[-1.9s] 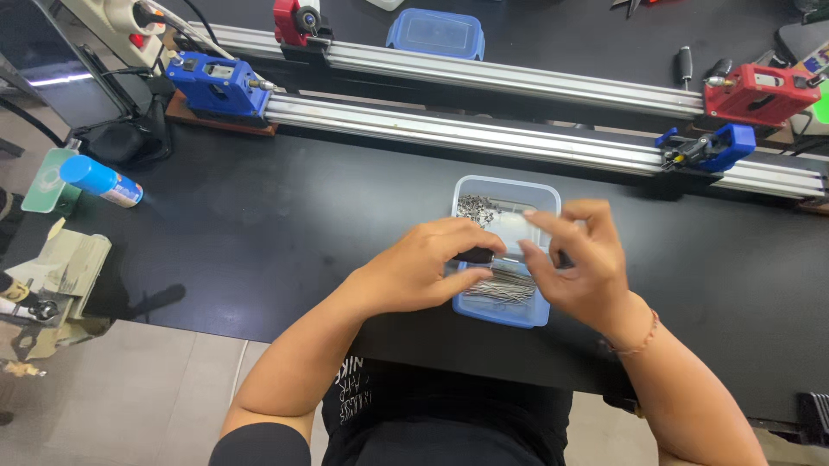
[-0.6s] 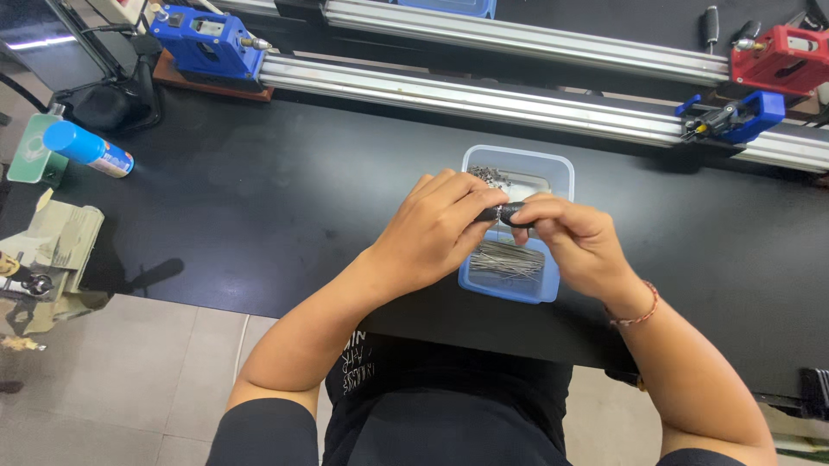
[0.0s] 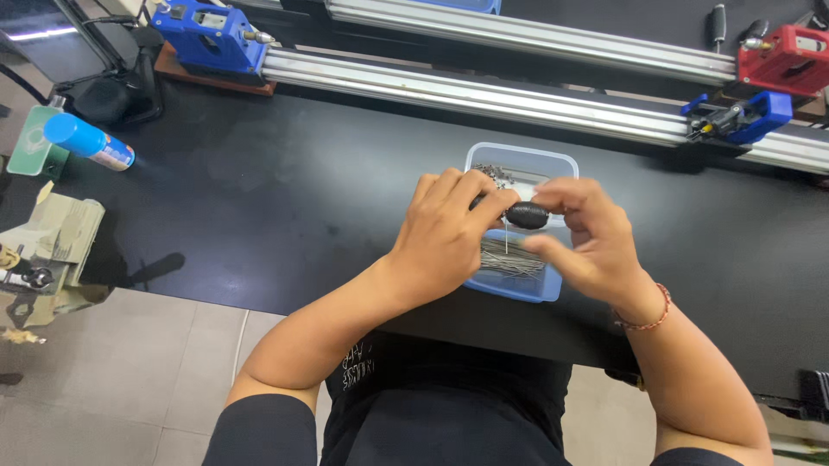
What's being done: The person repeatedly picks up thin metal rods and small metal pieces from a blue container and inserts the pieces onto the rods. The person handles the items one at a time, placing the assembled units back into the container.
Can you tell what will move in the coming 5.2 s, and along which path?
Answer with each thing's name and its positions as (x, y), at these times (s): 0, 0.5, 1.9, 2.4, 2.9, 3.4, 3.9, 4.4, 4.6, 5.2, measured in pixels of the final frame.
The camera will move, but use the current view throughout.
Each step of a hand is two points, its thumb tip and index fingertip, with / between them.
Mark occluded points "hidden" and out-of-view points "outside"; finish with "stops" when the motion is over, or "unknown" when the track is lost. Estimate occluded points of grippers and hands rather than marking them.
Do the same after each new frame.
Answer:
black-handled tool with metal pin: (479, 202) (482, 201) (503, 200) (480, 190) (487, 196) (491, 238) (493, 232) (489, 202) (491, 206) (500, 211)
black oval winding handle: (526, 215) (529, 213) (548, 208) hidden hidden hidden hidden (548, 211) (540, 213) (530, 212)
thin metal rod: (506, 237) (508, 216) hidden hidden hidden hidden hidden hidden hidden hidden
thin metal rod: hidden hidden hidden hidden hidden (519, 241) (516, 240) (503, 178) (500, 182) (510, 217)
left hand: (495, 211)/(514, 199) (498, 210)/(518, 195) (510, 205)/(532, 157) (487, 197)/(512, 188) (493, 211)/(520, 176) (517, 270)/(523, 242) (513, 250)/(525, 233) (494, 206)/(506, 186) (496, 212)/(505, 191) (502, 217)/(516, 195)
right hand: (535, 222)/(538, 185) (553, 202)/(537, 194) (533, 223)/(546, 200) (522, 268)/(522, 270) (529, 263)/(533, 263) (536, 235)/(522, 241) (536, 222)/(524, 233) (547, 230)/(546, 191) (547, 217)/(548, 212) (547, 221)/(528, 219)

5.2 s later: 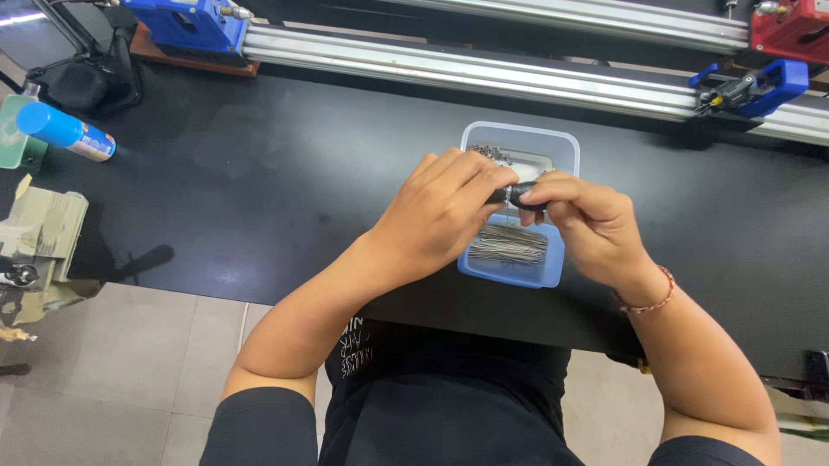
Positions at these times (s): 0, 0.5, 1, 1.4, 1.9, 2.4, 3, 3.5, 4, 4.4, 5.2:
black-handled tool with metal pin: (496, 195) (489, 188) (489, 186) (492, 190) (496, 194) (501, 199) (488, 202) (479, 209) (471, 215) (485, 230) (481, 192)
black oval winding handle: (528, 195) (543, 197) (542, 198) (544, 202) (544, 207) (546, 204) (560, 237) (577, 233) (594, 230) (579, 221) (551, 203)
thin metal rod: (508, 201) (523, 216) (520, 215) (518, 214) (520, 208) (521, 201) (513, 206) hidden hidden hidden hidden
thin metal rod: hidden hidden hidden hidden hidden hidden hidden hidden (537, 214) (514, 232) (491, 155)
left hand: (499, 201)/(513, 178) (507, 196)/(534, 176) (509, 197)/(535, 178) (508, 194)/(540, 167) (504, 195)/(539, 167) (494, 184)/(524, 148) (502, 226)/(524, 154) (455, 170)/(486, 131) (479, 230)/(501, 194) (508, 257)/(515, 232) (489, 199)/(499, 178)
right hand: (546, 204)/(526, 203) (565, 172)/(548, 259) (568, 171)/(543, 250) (564, 165)/(550, 247) (562, 168)/(553, 250) (533, 215)/(547, 178) (536, 210)/(522, 203) (525, 211)/(525, 209) (544, 228)/(541, 227) (544, 213)/(522, 227) (544, 224)/(541, 201)

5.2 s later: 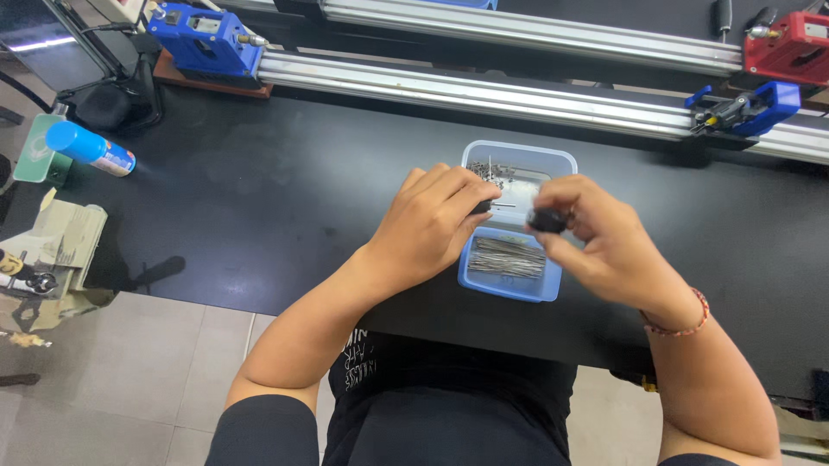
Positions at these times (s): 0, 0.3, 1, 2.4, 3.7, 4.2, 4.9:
black-handled tool with metal pin: (481, 207) (491, 216) (499, 217) (489, 193) (476, 182) (482, 194) (498, 225)
black oval winding handle: (548, 219) (521, 217) (534, 216) (538, 211) hidden hidden hidden
thin metal rod: (490, 172) (501, 216) (510, 216) hidden hidden hidden hidden
left hand: (488, 215)/(497, 194) (493, 217)/(504, 196) (499, 218)/(521, 188) (508, 209)/(525, 192) (478, 194)/(505, 151) (488, 205)/(516, 155) (521, 248)/(529, 229)
right hand: (542, 239)/(539, 216) (534, 222)/(530, 206) (547, 191)/(528, 265) (534, 230)/(543, 191) (515, 257)/(500, 243) (526, 255)/(527, 260) (553, 215)/(533, 225)

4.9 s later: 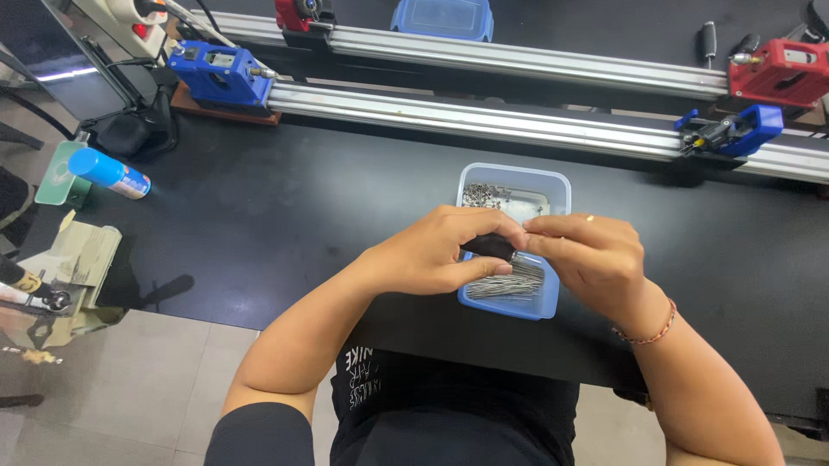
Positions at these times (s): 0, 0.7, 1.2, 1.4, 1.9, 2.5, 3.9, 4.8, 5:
black-handled tool with metal pin: (490, 246) (487, 220) (492, 227) (486, 225) (477, 218) (497, 230) (475, 238) (489, 242) (493, 248)
black oval winding handle: hidden (538, 226) (521, 228) (528, 231) (530, 230) (534, 233) (556, 245) (564, 257) (573, 259)
thin metal rod: (516, 251) (499, 193) (502, 227) (505, 229) (508, 231) (510, 232) (504, 239) (515, 246) (520, 250)
left hand: (511, 267)/(518, 250) (492, 226)/(504, 206) (494, 233)/(509, 212) (497, 234)/(509, 210) (496, 227)/(515, 217) (504, 232)/(520, 203) (495, 264)/(504, 172) (499, 253)/(518, 210) (504, 257)/(518, 217)
right hand: (544, 236)/(524, 245) (541, 234)/(545, 206) (534, 236)/(516, 229) (527, 260)/(519, 214) (519, 247)/(535, 207) (529, 248)/(536, 213) (533, 264)/(542, 238) (522, 257)/(529, 244) (524, 259)/(536, 250)

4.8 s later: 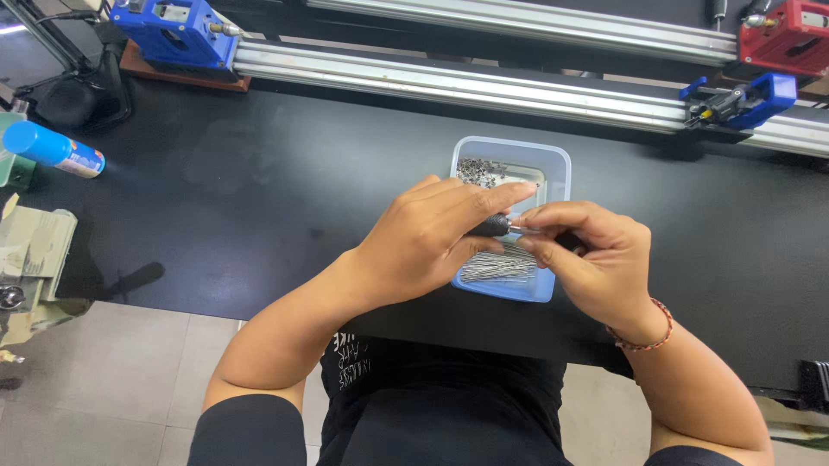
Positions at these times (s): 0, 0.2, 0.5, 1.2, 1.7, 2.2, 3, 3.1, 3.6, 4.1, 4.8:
black-handled tool with metal pin: (490, 227) (494, 233) (458, 185) (461, 182) (469, 193) (479, 246) (479, 205) (479, 207) (484, 212) (478, 208) (468, 202)
black oval winding handle: (569, 241) (578, 243) (605, 253) (579, 231) (576, 240) (574, 250) (538, 219) (529, 211) (517, 210) (535, 218) (524, 215)
thin metal rod: (517, 229) (522, 235) (556, 239) (554, 216) hidden hidden hidden hidden hidden hidden hidden
thin metal rod: hidden hidden hidden hidden hidden hidden (485, 170) (482, 171) (495, 211) (507, 246) (503, 230)
left hand: (499, 237)/(524, 192) (505, 242)/(524, 200) (479, 201)/(489, 154) (476, 193)/(492, 147) (484, 213)/(502, 163) (500, 275)/(509, 247) (479, 208)/(490, 190) (478, 207)/(491, 188) (485, 214)/(501, 191) (499, 217)/(527, 194) (449, 209)/(501, 199)
right hand: (522, 240)/(531, 226) (525, 243)/(538, 233) (544, 240)/(562, 239) (534, 201)/(547, 196) (523, 256)/(525, 258) (536, 231)/(518, 245) (530, 238)/(531, 217) (536, 221)/(542, 178) (528, 222)/(524, 192) (556, 181)/(543, 266) (533, 220)/(534, 190)

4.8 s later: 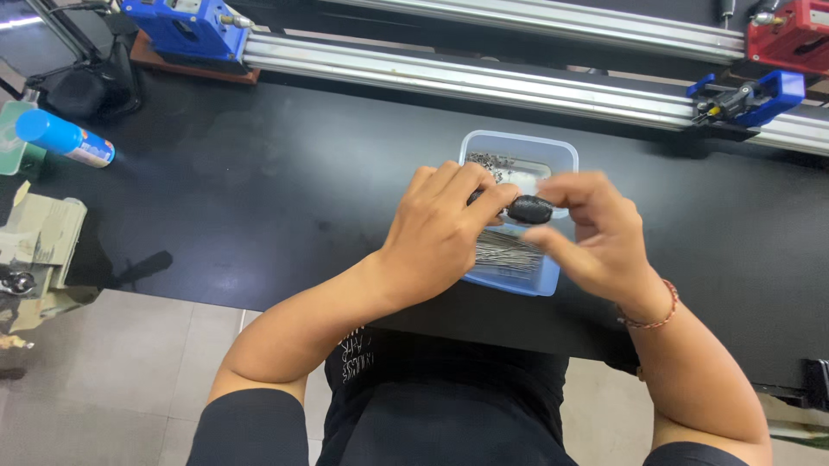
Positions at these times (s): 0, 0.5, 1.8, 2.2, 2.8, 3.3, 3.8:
black-handled tool with metal pin: (475, 197) (477, 198) (490, 211) (488, 206) (466, 176) hidden hidden
black oval winding handle: (530, 210) (531, 213) (551, 244) (577, 222) (596, 238) (592, 208) hidden
thin metal rod: (509, 224) (506, 213) (512, 213) (533, 209) (547, 224) hidden hidden
left hand: (456, 204)/(508, 193) (468, 213)/(511, 198) (497, 222)/(522, 174) (501, 220)/(518, 172) (487, 191)/(494, 138) (475, 233)/(478, 218) (467, 282)/(466, 262)
right hand: (539, 215)/(541, 186) (540, 219)/(544, 185) (528, 215)/(511, 210) (529, 219)/(539, 208) (543, 223)/(558, 224) (542, 192)/(553, 188) (520, 256)/(517, 265)

